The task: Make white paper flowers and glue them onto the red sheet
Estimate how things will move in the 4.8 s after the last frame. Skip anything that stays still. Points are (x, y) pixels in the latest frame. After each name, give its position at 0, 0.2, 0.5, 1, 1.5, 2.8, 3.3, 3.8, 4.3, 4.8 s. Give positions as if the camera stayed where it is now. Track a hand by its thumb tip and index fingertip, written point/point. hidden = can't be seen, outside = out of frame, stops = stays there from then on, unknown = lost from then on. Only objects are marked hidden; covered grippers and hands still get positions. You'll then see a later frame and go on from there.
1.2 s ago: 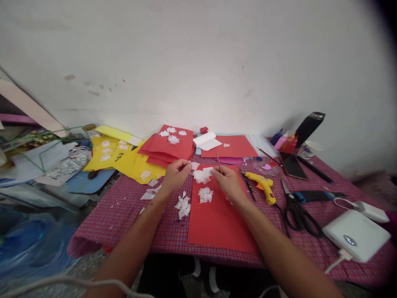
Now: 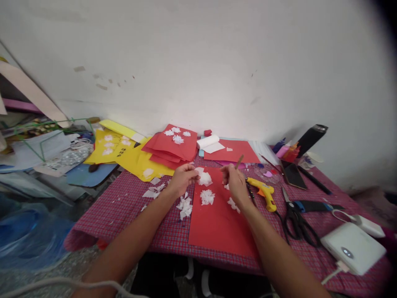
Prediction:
thin wooden stick tool: (238, 164) (233, 173) (229, 176) (227, 178) (230, 175) (228, 171) (228, 173) (229, 177) (228, 173) (227, 172)
small white paper petal: (199, 170) (199, 171) (202, 172) (204, 173) (205, 174) (209, 176) (208, 175) (208, 176) (190, 204) hidden
left hand: (200, 172)/(195, 172) (201, 173)/(199, 170) (204, 174)/(203, 173) (205, 176)/(205, 175) (207, 177)/(209, 175) (210, 179)/(211, 181) (211, 182)/(213, 182) (210, 184)/(211, 187) (193, 196)/(192, 201) (206, 182)/(205, 182)
right hand: (231, 165)/(222, 171) (234, 166)/(221, 172) (220, 173)/(218, 176) (216, 175)/(214, 177) (221, 171)/(219, 175) (216, 176)/(215, 174) (217, 173)/(216, 177) (215, 177)/(213, 181) (229, 168)/(228, 174) (229, 168)/(228, 175)

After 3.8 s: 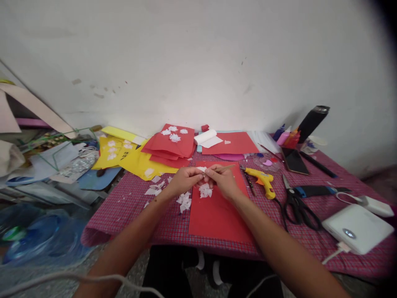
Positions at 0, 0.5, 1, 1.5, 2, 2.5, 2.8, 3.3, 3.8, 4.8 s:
small white paper petal: (202, 170) (187, 198) hidden hidden hidden hidden hidden hidden hidden hidden
left hand: (204, 177)/(207, 180) (190, 190)/(190, 195) (203, 176)/(203, 176) (200, 169)/(200, 171) (192, 167)/(194, 168) (196, 169)/(197, 166) (198, 169)/(199, 169) (200, 171)/(203, 168) (201, 172)/(202, 170) (205, 178)/(208, 177)
right hand: (208, 170)/(208, 174) (221, 160)/(222, 166) (222, 160)/(223, 167) (220, 162)/(220, 168) (218, 164)/(216, 164) (209, 171)/(207, 169) (208, 173)/(205, 170) (211, 167)/(209, 167) (210, 167)/(207, 171) (209, 169)/(208, 171)

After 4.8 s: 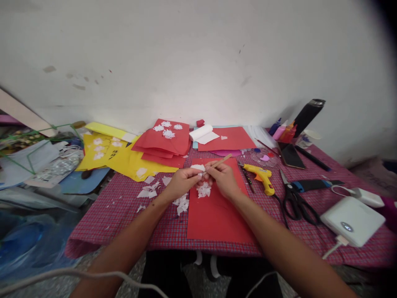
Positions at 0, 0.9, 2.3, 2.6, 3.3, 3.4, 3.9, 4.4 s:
small white paper petal: (198, 168) (184, 197) hidden hidden hidden hidden hidden hidden
left hand: (203, 177)/(206, 176) (189, 182)/(193, 181) (198, 170)/(202, 170) (197, 168)/(199, 169) (197, 169)/(199, 171) (196, 168)/(197, 170) (199, 170)/(202, 170) unknown
right hand: (207, 167)/(206, 169) (211, 166)/(211, 171) (219, 159)/(219, 165) stops

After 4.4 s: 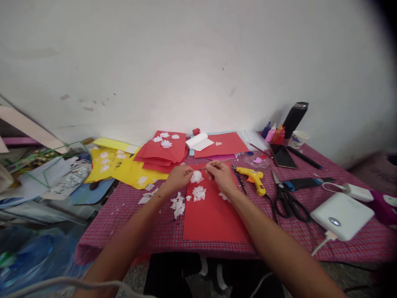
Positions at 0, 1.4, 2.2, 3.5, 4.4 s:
thin wooden stick tool: (208, 166) (209, 175) (210, 172) (209, 168) (213, 167)
right hand: (208, 166)/(208, 168) (198, 178)/(197, 178) (199, 174)/(198, 173) (198, 174)/(198, 174) (203, 169)/(203, 172)

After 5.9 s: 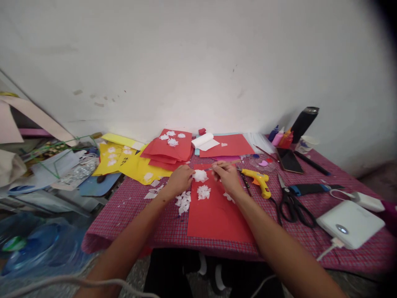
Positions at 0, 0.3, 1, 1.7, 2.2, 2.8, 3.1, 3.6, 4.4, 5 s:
thin wooden stick tool: (218, 166) (218, 167) (219, 167) (219, 175) (218, 174) (218, 176) (219, 176) (221, 174) (216, 177) (216, 179)
small white paper petal: hidden hidden (195, 166) (201, 174) stops
right hand: (214, 165)/(214, 168) (213, 166)/(213, 169) (212, 167)/(210, 168) (207, 173)/(208, 172) (207, 173)/(208, 169) (207, 172)/(208, 172) (207, 172)/(209, 173) (212, 168)/(207, 164) (205, 174)/(205, 170) (206, 175)/(206, 173)

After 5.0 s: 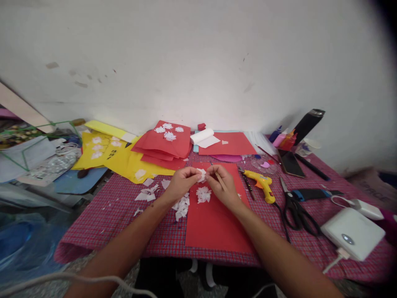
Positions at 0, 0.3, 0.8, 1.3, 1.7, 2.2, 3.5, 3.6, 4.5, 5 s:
left hand: (202, 176)/(201, 175) (202, 177)/(201, 175) (203, 178)/(201, 176) (204, 179)/(204, 178) (203, 176)/(202, 177) (202, 176)/(202, 175) (197, 172)/(196, 169) (196, 171)/(195, 168) (195, 170)/(192, 170) (197, 170)/(196, 169)

